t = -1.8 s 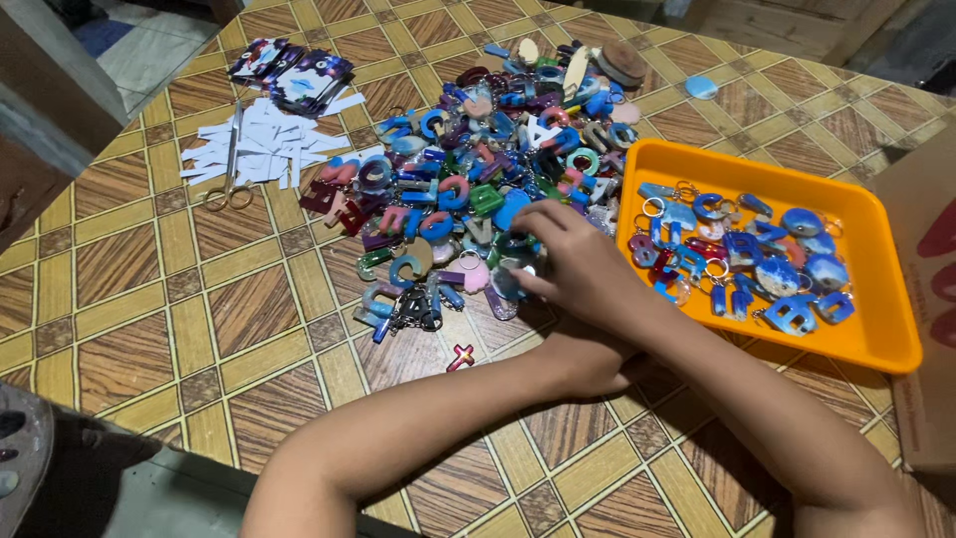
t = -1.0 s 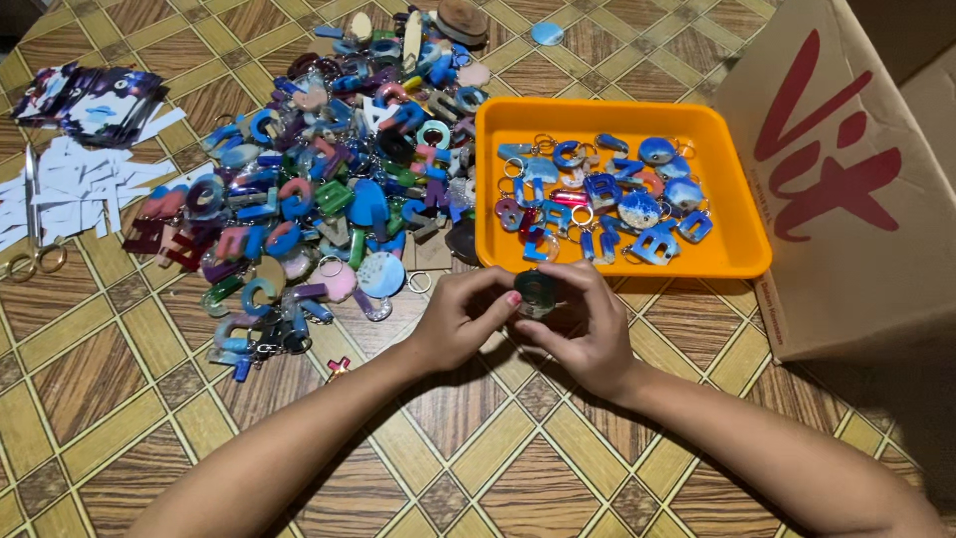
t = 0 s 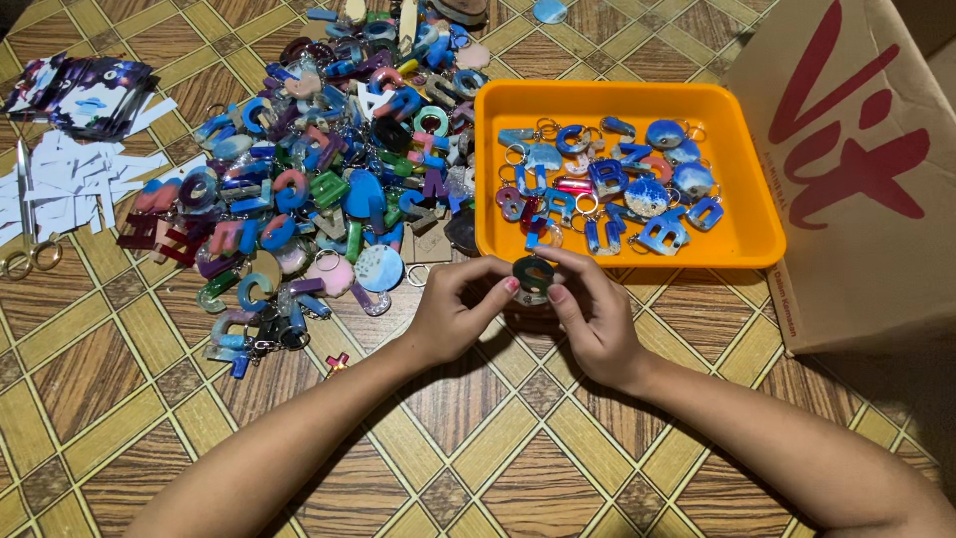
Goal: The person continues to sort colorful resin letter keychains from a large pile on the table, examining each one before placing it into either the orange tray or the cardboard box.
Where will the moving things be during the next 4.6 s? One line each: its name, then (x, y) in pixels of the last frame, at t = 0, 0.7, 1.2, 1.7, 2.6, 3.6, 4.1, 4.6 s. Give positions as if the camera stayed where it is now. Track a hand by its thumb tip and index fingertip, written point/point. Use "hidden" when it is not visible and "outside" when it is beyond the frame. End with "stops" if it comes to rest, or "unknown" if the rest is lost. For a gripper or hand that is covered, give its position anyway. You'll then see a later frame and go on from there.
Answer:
dark green round resin keychain: (532, 278) (522, 279) (524, 283) (528, 286) outside hidden hidden hidden
left hand: (518, 281)/(530, 280) (529, 290)/(520, 274) (514, 267)/(521, 275) (511, 272)/(529, 241) (530, 294)/(542, 273) (544, 325)/(548, 310) (343, 227)/(360, 204) (370, 240)/(384, 206)
right hand: (558, 285)/(539, 250) (532, 301)/(532, 263) (536, 295)/(531, 267) (540, 298)/(529, 259) outside (839, 216)/(846, 135) (428, 332)/(413, 323) (454, 292)/(440, 292)

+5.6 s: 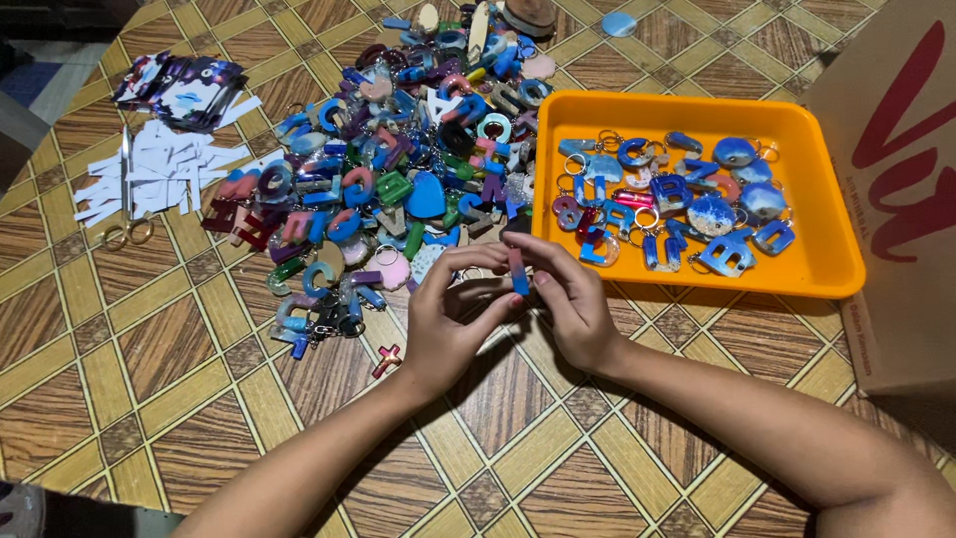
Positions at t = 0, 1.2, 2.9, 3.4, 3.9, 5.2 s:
pink and blue letter A keychain: (518, 272) (519, 273) hidden hidden (406, 282) (499, 272)
left hand: (519, 292)/(502, 266) (511, 294)/(492, 257) outside unknown
right hand: (544, 267)/(511, 232) (536, 259)/(513, 234) (553, 233)/(532, 197) (465, 245)/(449, 241) (464, 246)/(460, 228) (536, 279)/(531, 246)

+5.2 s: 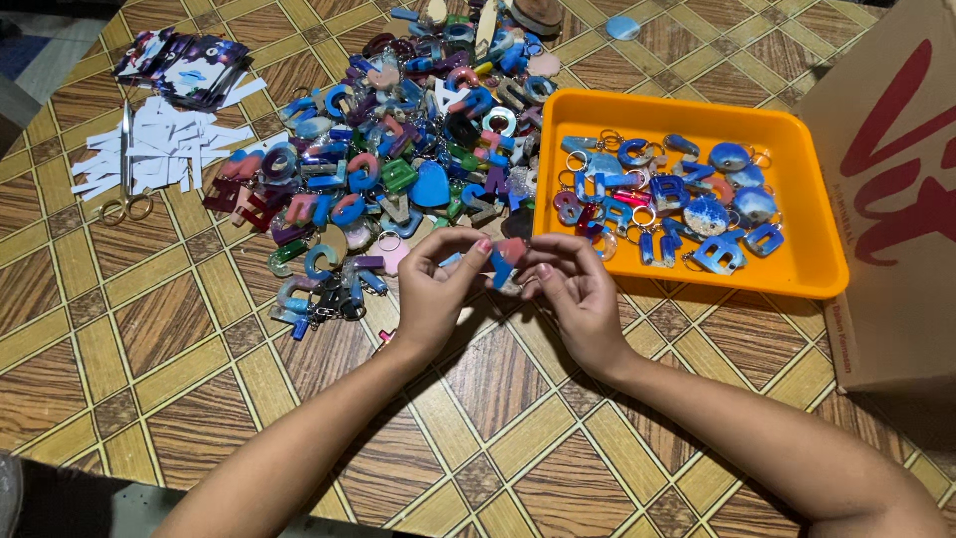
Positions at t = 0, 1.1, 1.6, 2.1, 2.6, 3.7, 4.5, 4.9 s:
left hand: (487, 243)/(486, 236) (491, 248)/(494, 237) (508, 266)/(498, 234) (489, 246)/(496, 255) (488, 245)/(499, 242) (492, 254)/(501, 225) (496, 264)/(501, 226) (497, 259)/(496, 231)
right hand: (542, 267)/(538, 236) (541, 265)/(539, 229) (530, 276)/(524, 252) (528, 279)/(520, 250) (529, 278)/(522, 247) (517, 277)/(519, 249) stops

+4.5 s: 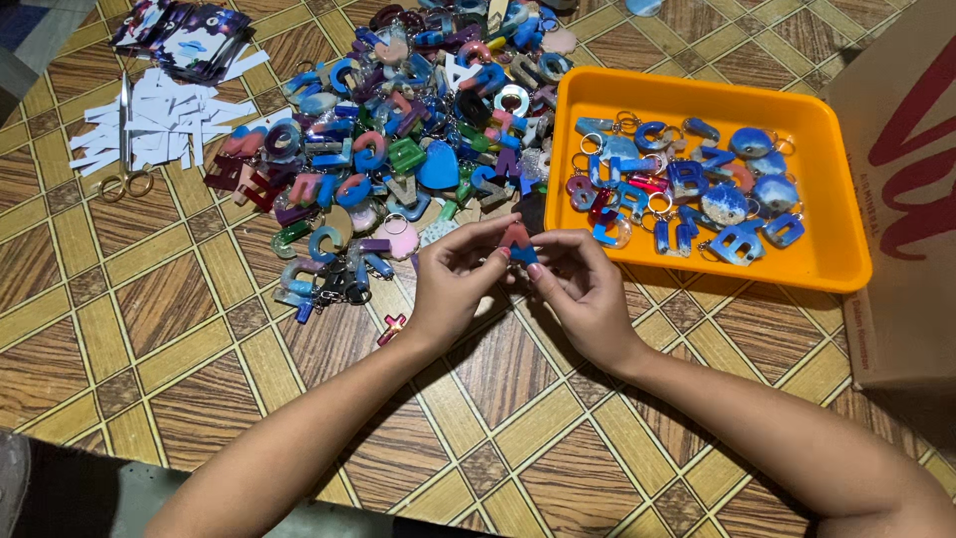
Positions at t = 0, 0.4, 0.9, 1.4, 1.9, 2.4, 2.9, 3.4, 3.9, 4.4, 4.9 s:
pink and blue letter A keychain: (518, 245) (517, 249) (512, 253) (518, 253) (538, 254) (525, 247) (523, 248) (671, 151) (727, 160) (706, 159) (706, 159)
left hand: (508, 250)/(514, 210) (509, 244)/(508, 214) (496, 225)/(505, 222) (502, 225)/(510, 215) (514, 237)/(502, 233) (500, 226)/(499, 240) (497, 226)/(502, 237) (490, 227)/(504, 235) (512, 244)/(519, 248) (565, 344)/(545, 333) (553, 353)/(554, 328)
right hand: (532, 262)/(534, 232) (531, 265)/(532, 235) (536, 263)/(533, 236) (545, 260)/(536, 237) (546, 258)/(519, 243) (534, 267)/(516, 246) (548, 253)/(533, 237) (696, 134)/(692, 120) (722, 152)/(726, 145) (543, 195)/(535, 181) (416, 284)/(418, 251)

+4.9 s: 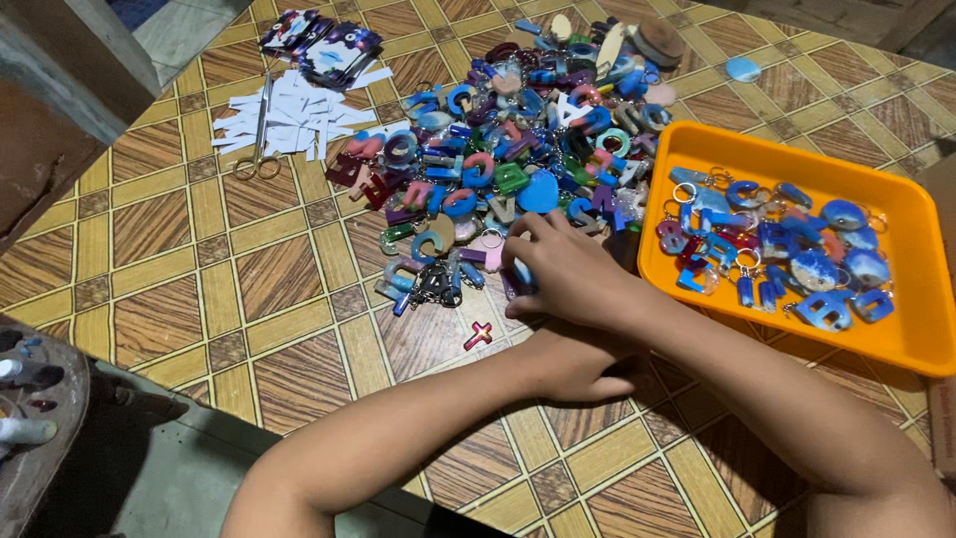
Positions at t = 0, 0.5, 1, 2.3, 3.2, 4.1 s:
purple and clear letter J keychain: (511, 284) (612, 271) (634, 308) (652, 303) stops
left hand: (637, 388)/(635, 365) (635, 361)/(640, 337) (631, 288)/(634, 275) (644, 312)/(661, 268) stops
right hand: (513, 299)/(520, 269) (592, 298)/(611, 256) (633, 333)/(656, 290) (649, 324)/(668, 255) (648, 319)/(658, 273) (657, 316)/(659, 304)

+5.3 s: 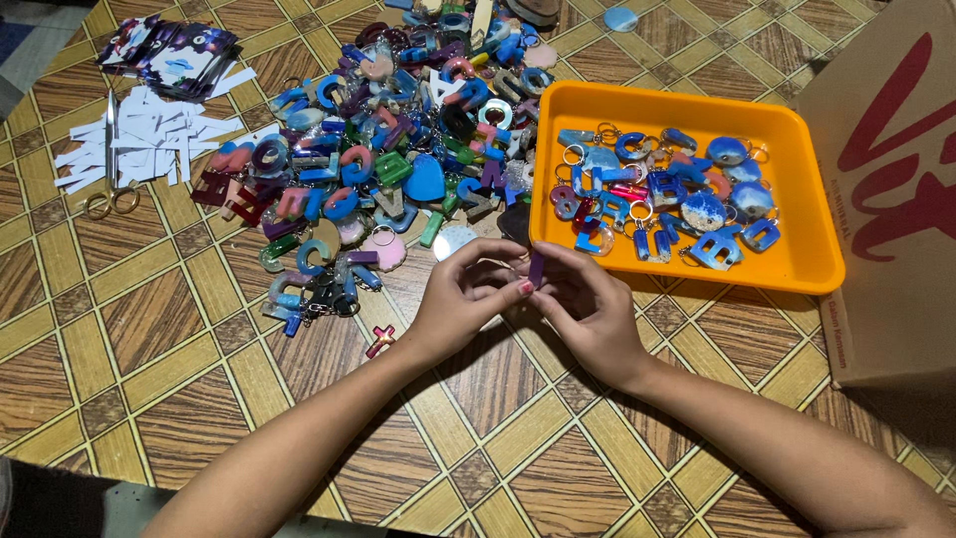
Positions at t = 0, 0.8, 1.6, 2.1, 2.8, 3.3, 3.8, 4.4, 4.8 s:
purple and clear letter J keychain: (535, 271) (533, 269) (582, 253) outside hidden hidden hidden hidden hidden
blue and white round resin keychain: (454, 242) (454, 242) (454, 242) (454, 242) (454, 242) (454, 242) (447, 255) (529, 277) (534, 261)
left hand: (532, 285)/(525, 247) (509, 259)/(513, 254) (522, 267)/(525, 254) (457, 261)/(464, 239) (437, 249)/(448, 227) (529, 303)/(539, 298) (408, 212)/(406, 207) (508, 279)/(513, 245) (514, 289)/(510, 244)
right hand: (531, 293)/(537, 239) (536, 290)/(540, 231) (583, 273)/(594, 209) outside outside (718, 269)/(728, 221) (437, 284)/(430, 244) (547, 287)/(529, 262) (558, 269)/(567, 238)

